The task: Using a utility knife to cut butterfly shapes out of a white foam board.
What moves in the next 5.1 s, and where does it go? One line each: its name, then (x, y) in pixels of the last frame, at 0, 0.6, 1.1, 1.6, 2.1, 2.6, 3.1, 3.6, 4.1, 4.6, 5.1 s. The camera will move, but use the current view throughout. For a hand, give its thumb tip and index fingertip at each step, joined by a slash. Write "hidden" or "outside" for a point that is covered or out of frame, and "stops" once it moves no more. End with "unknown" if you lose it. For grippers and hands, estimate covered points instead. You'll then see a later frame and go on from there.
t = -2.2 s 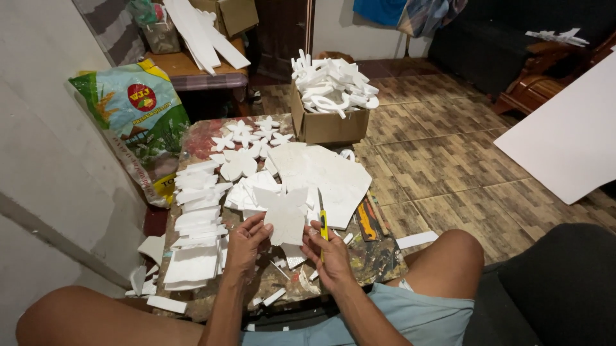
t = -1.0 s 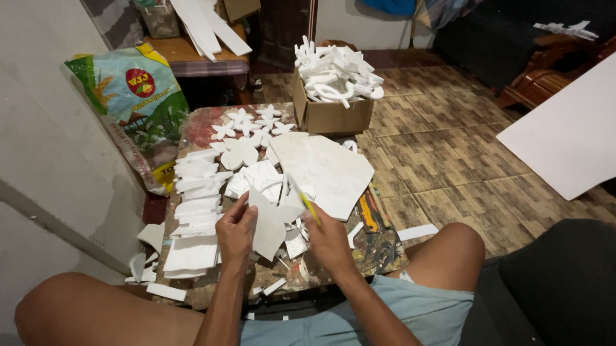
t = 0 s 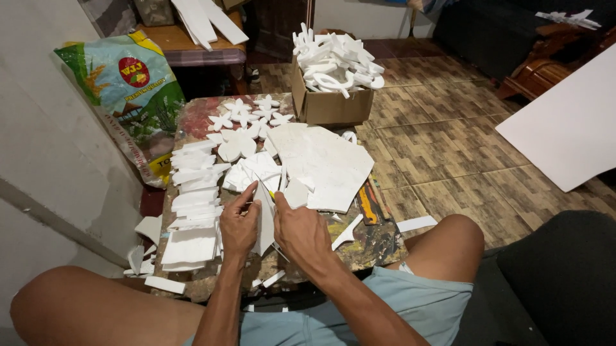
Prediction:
white foam butterfly cutout: (266, 216) (267, 217) (270, 218) (270, 218) (270, 217) (270, 216) (271, 218) (270, 216) (276, 206) (288, 199) (285, 197)
yellow utility knife: (272, 195) (277, 197) (278, 198) (284, 202) (288, 199) (281, 198) (284, 200) (286, 204) (338, 201) (324, 212) (326, 213)
left hand: (256, 203)/(253, 182) (258, 204)/(257, 183) (259, 204)/(259, 183) (260, 202)/(262, 181) (258, 204)/(257, 183) (259, 203)/(260, 182) (261, 204)/(263, 183) (259, 203)/(260, 184) (255, 199)/(243, 187) (278, 214)/(268, 198) (276, 214)/(271, 199)
right hand: (274, 220)/(272, 202) (286, 218)/(283, 207) (289, 215)/(284, 204) (297, 222)/(293, 210) (296, 222)/(294, 210) (294, 219)/(289, 208) (296, 218)/(290, 207) (299, 220)/(292, 208) (333, 209)/(327, 213) (306, 222)/(309, 216) (308, 223)/(312, 218)

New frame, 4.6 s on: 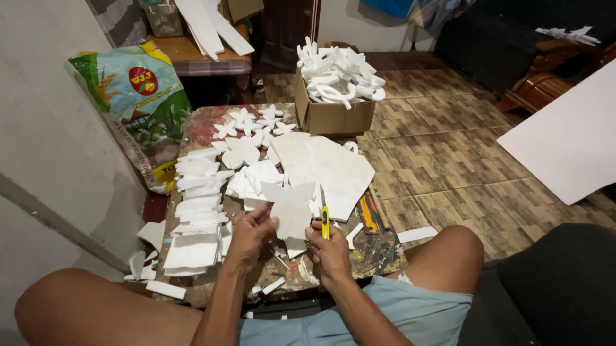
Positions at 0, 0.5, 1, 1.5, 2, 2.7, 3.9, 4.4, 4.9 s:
white foam butterfly cutout: (291, 208) (288, 205) (289, 206) (289, 205) (289, 206) (287, 217) (277, 181) (263, 190) (262, 191)
yellow utility knife: (325, 221) (327, 222) (328, 221) (329, 221) (330, 220) (349, 205) (323, 196) (316, 200) (308, 207)
left hand: (280, 222)/(271, 206) (279, 222)/(274, 207) (279, 220)/(274, 206) (279, 221)/(274, 206) (279, 221)/(274, 205) (270, 224)/(271, 208) (288, 213)/(279, 206) (273, 210)/(270, 208) (271, 213)/(265, 211)
right hand: (308, 230)/(311, 224) (310, 232)/(314, 226) (310, 231)/(313, 226) (311, 231)/(314, 226) (312, 231)/(316, 226) (330, 211)/(335, 209) (307, 201)/(308, 199) (315, 212)/(314, 207) (313, 222)/(311, 210)

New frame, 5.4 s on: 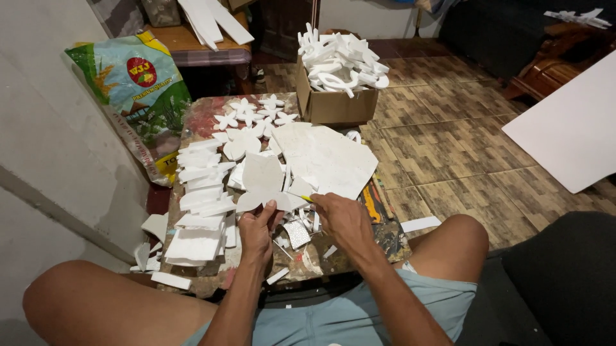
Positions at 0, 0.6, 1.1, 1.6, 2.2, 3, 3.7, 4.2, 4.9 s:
white foam butterfly cutout: (264, 184) (260, 185) (257, 185) (256, 184) (254, 181) (253, 180) stops
yellow utility knife: (306, 198) (298, 201) (296, 203) (294, 205) (292, 206) (291, 211) (310, 207) (294, 201) (292, 209)
left hand: (273, 202)/(268, 200) (273, 203)/(265, 201) (271, 204)/(264, 202) (270, 201)/(264, 201) (271, 201)/(264, 203) (267, 197)/(260, 197) (263, 194)/(257, 198) (269, 196)/(262, 198) (268, 197)/(262, 197)
right hand: (320, 212)/(312, 204) (312, 218)/(309, 219) (309, 221)/(308, 222) (306, 222)/(306, 224) (299, 224)/(298, 222) (297, 229)/(295, 225) (313, 224)/(313, 228) (298, 217)/(297, 208) (297, 227)/(296, 220)

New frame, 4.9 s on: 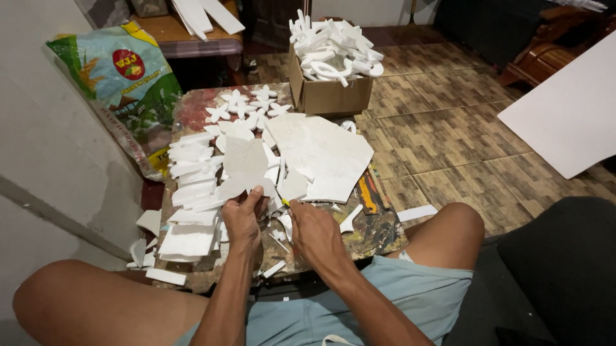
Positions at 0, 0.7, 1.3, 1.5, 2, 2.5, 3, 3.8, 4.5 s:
white foam butterfly cutout: (245, 169) (245, 169) (242, 166) (258, 170) (291, 197) (293, 191) (294, 192) (289, 198) (279, 207)
yellow utility knife: (286, 202) (286, 202) (295, 209) (334, 187) (319, 206) (319, 202) (324, 201) (319, 204) (311, 209)
left hand: (262, 190)/(256, 190) (261, 190)/(255, 191) (258, 190)/(251, 188) (261, 193)/(254, 187) (270, 190)/(255, 172) (280, 200)/(276, 192) (277, 199)/(275, 196) (267, 196)/(265, 189) (260, 192)/(252, 186)
right hand: (292, 220)/(291, 213) (292, 219)/(290, 213) (301, 230)/(299, 223) (326, 191)/(328, 186) (298, 210)/(306, 209) (303, 205)/(310, 208) (306, 209)/(314, 206) (303, 213)/(309, 210) (293, 219)/(301, 216)

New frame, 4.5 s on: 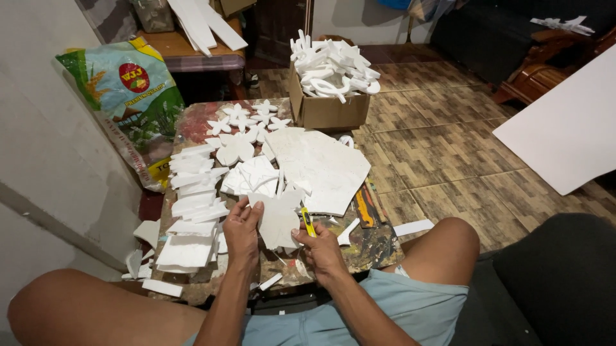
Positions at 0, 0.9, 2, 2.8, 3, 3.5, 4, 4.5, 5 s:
white foam butterfly cutout: (277, 218) (276, 228) (276, 229) (274, 230) (275, 230) (274, 229) (273, 228) (269, 224) (277, 214)
yellow utility knife: (308, 221) (277, 198) (282, 202) (284, 206) (285, 206) (285, 207) (286, 209) (303, 199) (324, 213)
left hand: (258, 204)/(251, 197) (268, 205)/(258, 190) (273, 207)/(268, 193) (272, 207)/(267, 193) (272, 208)/(266, 194) (271, 206)/(264, 192) (271, 206)/(264, 192) (256, 202)/(239, 187) (259, 201)/(250, 194)
right hand: (290, 231)/(299, 228) (289, 217)/(279, 199) (296, 219)/(286, 210) (300, 219)/(292, 212) (299, 219)/(292, 214) (301, 221)/(291, 213) (302, 224)/(293, 218) (312, 220)/(303, 206) (316, 217)/(312, 225)

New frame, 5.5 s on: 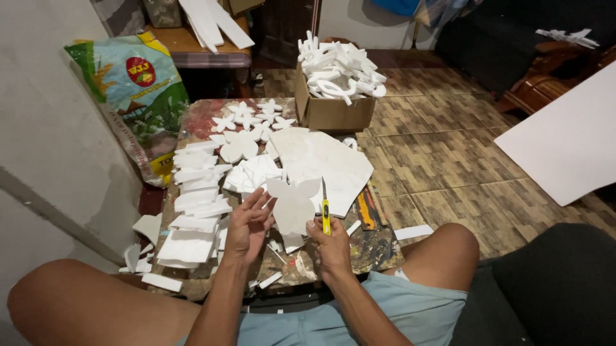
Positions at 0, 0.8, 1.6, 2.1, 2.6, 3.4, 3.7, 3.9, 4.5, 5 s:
white foam butterfly cutout: (294, 204) (283, 211) (288, 208) (285, 208) stops
yellow utility knife: (326, 215) (317, 218) (321, 218) (337, 198) (301, 197) (291, 196) (291, 196) (293, 197) (291, 196) (295, 202)
left hand: (265, 216)/(262, 189) (269, 202)/(264, 184) (261, 196)/(265, 204) (271, 204)/(270, 200) (273, 208)/(273, 201) (277, 209)/(275, 201) (276, 208)/(274, 199) stops
right hand: (307, 223)/(317, 221) (298, 228)/(308, 226) (303, 227)/(312, 225) (332, 210)/(331, 210) (308, 211)/(308, 199) (310, 212)/(297, 199) (309, 210)/(298, 201) (310, 211)/(300, 203) (309, 214)/(298, 207) (311, 223)/(303, 218)

